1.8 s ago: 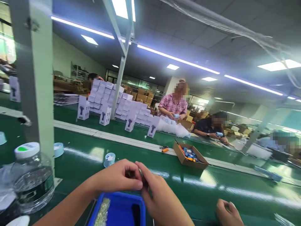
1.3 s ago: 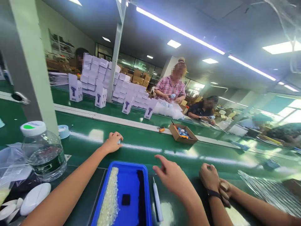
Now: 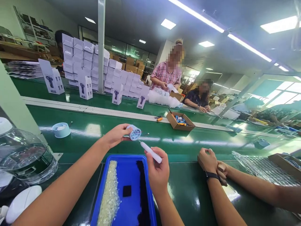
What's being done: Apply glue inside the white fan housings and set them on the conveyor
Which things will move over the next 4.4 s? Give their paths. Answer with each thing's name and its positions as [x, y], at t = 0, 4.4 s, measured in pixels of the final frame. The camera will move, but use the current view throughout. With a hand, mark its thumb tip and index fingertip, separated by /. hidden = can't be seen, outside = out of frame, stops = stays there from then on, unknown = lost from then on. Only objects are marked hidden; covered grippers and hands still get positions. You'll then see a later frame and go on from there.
bluish-white fan housing: [134, 132] [99, 129]
left hand: [135, 128]/[135, 129] [101, 128]/[99, 127]

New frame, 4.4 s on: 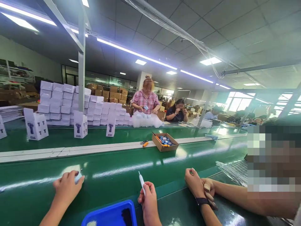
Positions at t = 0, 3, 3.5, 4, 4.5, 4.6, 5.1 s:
white glue pen: hidden hidden hidden [125, 225] outside outside outside
bluish-white fan housing: [78, 178] hidden [82, 183] [97, 191] [96, 199] stops
bluish-white fan housing: hidden [34, 200] [34, 200] [34, 200] [34, 200] [34, 200] [53, 191]

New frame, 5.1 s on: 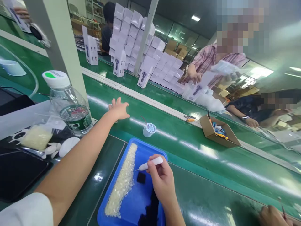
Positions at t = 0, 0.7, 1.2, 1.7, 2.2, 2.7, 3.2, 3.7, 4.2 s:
white glue pen: [150, 164] [168, 156] [169, 155] [159, 160] [163, 159] [163, 166] [159, 165] [163, 163] [175, 153]
bluish-white fan housing: [113, 105] [128, 106] [143, 97] [150, 107] [152, 108] [150, 111] [149, 106] [153, 113] [162, 128]
left hand: [130, 116]/[128, 106] [133, 111]/[132, 105] [148, 94]/[147, 90] [157, 100]/[156, 98] [162, 104]/[158, 102] [160, 105]/[157, 103] [153, 101]/[148, 96] [154, 106]/[153, 107] [168, 123]/[163, 123]
right hand: [148, 162]/[147, 160] [168, 154]/[167, 148] [170, 154]/[169, 148] [159, 156]/[157, 157] [157, 157]/[160, 163] [161, 157]/[161, 166] [158, 158]/[157, 166] [165, 162]/[162, 162] [178, 154]/[177, 150]

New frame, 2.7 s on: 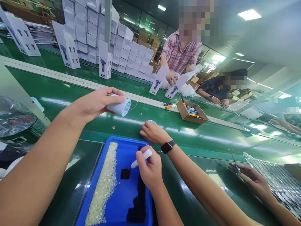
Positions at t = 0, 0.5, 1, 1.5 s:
white glue pen: [141, 159] [138, 159] [140, 156] [152, 143]
bluish-white fan housing: [119, 105] [118, 101] [124, 108] [136, 121]
left hand: [127, 97]/[125, 97] [121, 95]/[116, 90] [125, 100]/[124, 101] [142, 115]/[138, 117]
right hand: [138, 150]/[140, 160] [136, 152]/[137, 160] [142, 154]/[139, 155] [154, 144]/[153, 140]

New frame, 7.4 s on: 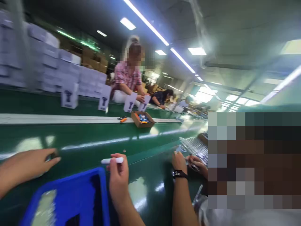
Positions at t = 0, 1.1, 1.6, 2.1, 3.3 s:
white glue pen: [112, 161] [69, 208] [84, 195] [81, 200] [95, 175]
bluish-white fan housing: hidden [56, 164] [53, 151] [46, 151] [72, 160]
left hand: [60, 158]/[59, 160] [62, 167]/[65, 162] [61, 146]/[58, 141] [53, 136]/[48, 139] [81, 147]/[74, 153]
right hand: [112, 159]/[110, 158] [65, 205]/[66, 212] [83, 188]/[85, 199] [77, 195]/[79, 206] [95, 179]/[97, 172]

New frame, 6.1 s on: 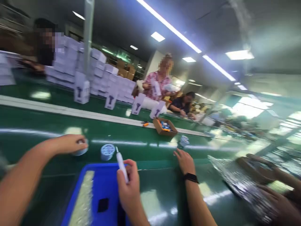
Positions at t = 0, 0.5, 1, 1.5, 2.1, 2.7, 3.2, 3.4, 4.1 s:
white glue pen: [122, 166] [108, 184] [107, 185] [110, 186] [128, 172] [127, 171] [126, 172] [126, 172] [124, 174]
bluish-white fan housing: [81, 148] [85, 149] [89, 150] [92, 151] [94, 148] [97, 142] stops
left hand: [89, 152]/[86, 150] [95, 154]/[92, 153] [99, 156]/[96, 152] [99, 150]/[95, 149] [101, 145]/[92, 145] [104, 140]/[92, 140] [103, 140]/[91, 140] [103, 140]/[91, 140] [104, 137]/[92, 138]
right hand: [119, 173]/[121, 167] [108, 182]/[107, 181] [117, 173]/[116, 168] [117, 161]/[116, 163] [126, 169]/[125, 171] [126, 168]/[126, 169] [125, 169]/[124, 169] [126, 170]/[124, 170] [122, 171]/[122, 172]

